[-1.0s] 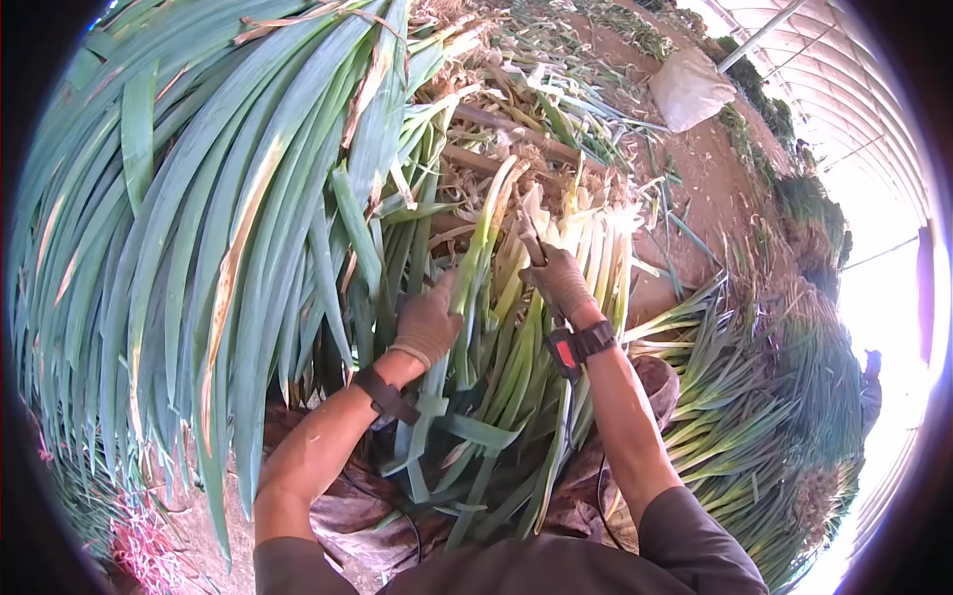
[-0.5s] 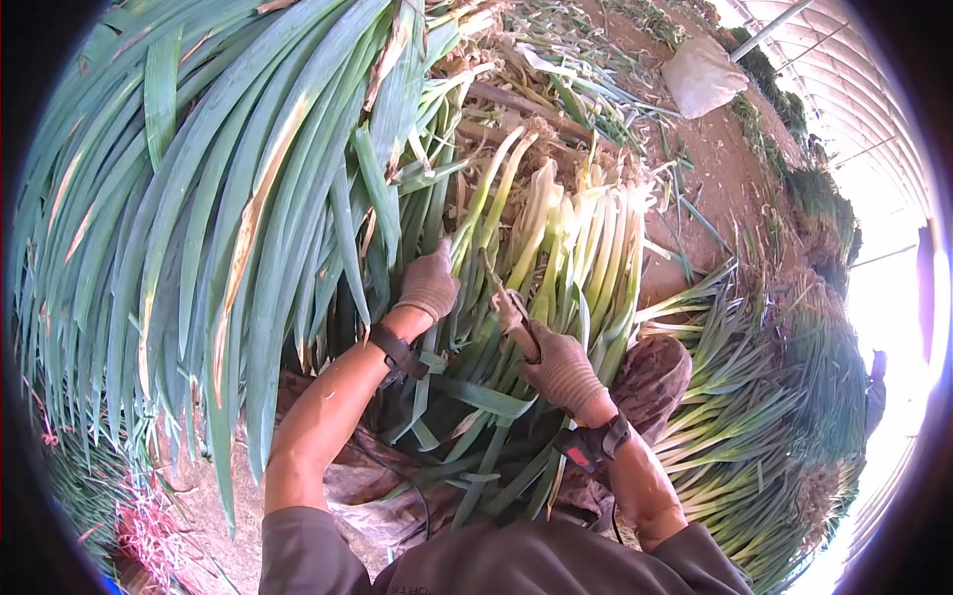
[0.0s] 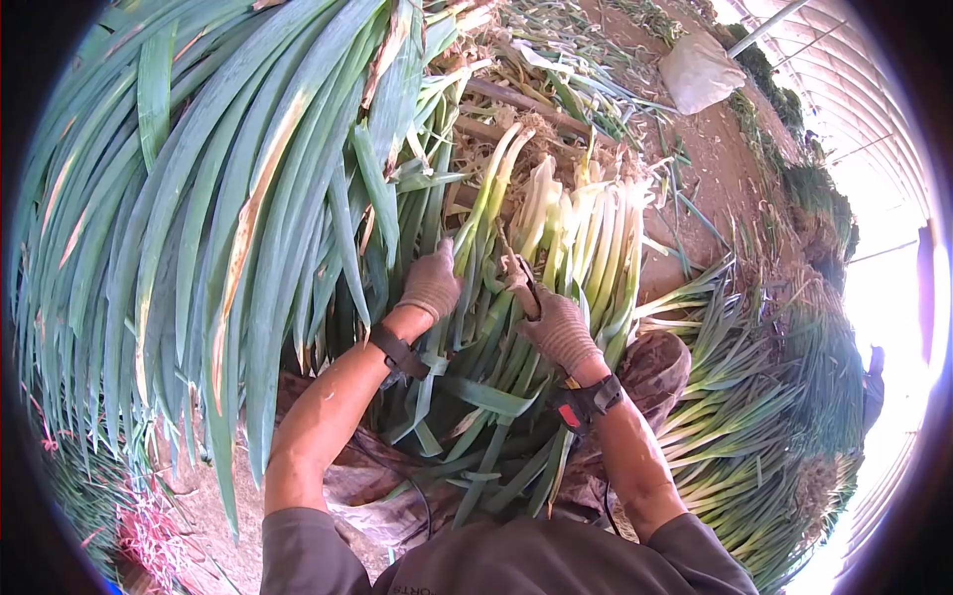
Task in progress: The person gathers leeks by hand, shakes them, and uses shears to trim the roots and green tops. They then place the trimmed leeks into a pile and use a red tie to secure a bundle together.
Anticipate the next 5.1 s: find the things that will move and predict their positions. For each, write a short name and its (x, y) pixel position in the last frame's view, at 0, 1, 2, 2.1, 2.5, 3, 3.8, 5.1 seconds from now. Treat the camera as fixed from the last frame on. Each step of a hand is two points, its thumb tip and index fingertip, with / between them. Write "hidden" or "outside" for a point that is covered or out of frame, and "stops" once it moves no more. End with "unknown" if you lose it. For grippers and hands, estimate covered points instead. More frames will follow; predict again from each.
shears with wrapped handles: (520, 280) (537, 187) (582, 223) (573, 220) (586, 222) (588, 221) (579, 254) (519, 299)
small bunch of leeks: (468, 235) (479, 224) (496, 232) (498, 232) (512, 235) (552, 230) hidden hidden
small bunch of leeks: hidden hidden hidden hidden hidden hidden (484, 210) (465, 267)
left hand: (456, 279)/(447, 243) (461, 282)/(452, 246) (479, 297)/(470, 257) (485, 298)/(473, 260) (508, 293)/(498, 260) (548, 255)/(528, 246) (462, 269)/(456, 242) (461, 304)/(462, 294)
right hand: (524, 324)/(537, 300) (539, 212)/(546, 207) (578, 263)/(587, 250) (577, 262)/(584, 248) (581, 257)/(588, 247) (590, 269)/(594, 243) (589, 313)/(588, 275) (524, 350)/(533, 315)

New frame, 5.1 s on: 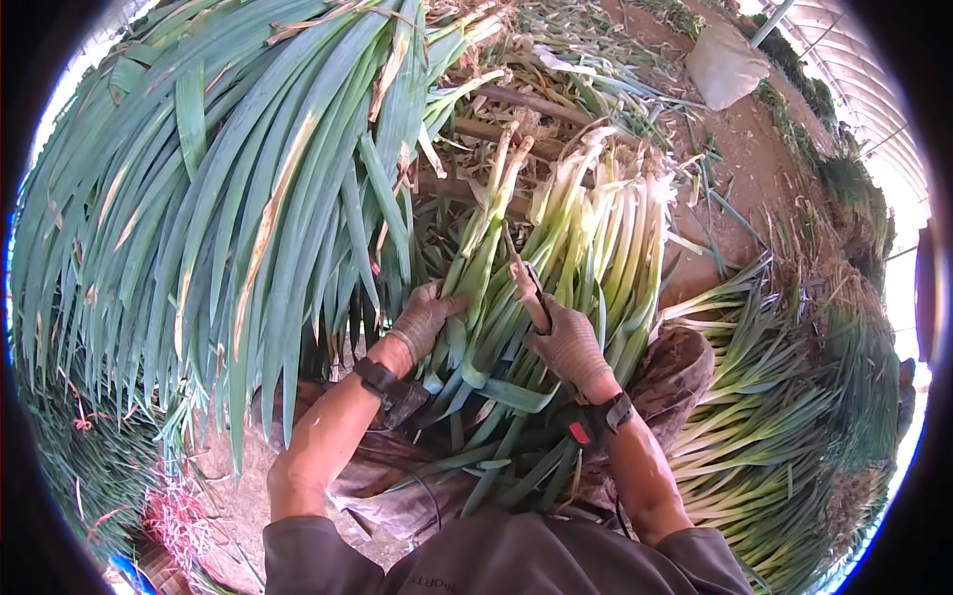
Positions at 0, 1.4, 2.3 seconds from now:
shears with wrapped handles: (527, 290) (540, 189) (535, 272)
small bunch of leeks: (475, 260) (483, 242) (485, 226)
left hand: (471, 295)/(473, 286) (471, 298)/(472, 285) (474, 258)/(471, 257)
right hand: (531, 339)/(542, 306) (543, 218)/(551, 211) (539, 328)/(547, 297)

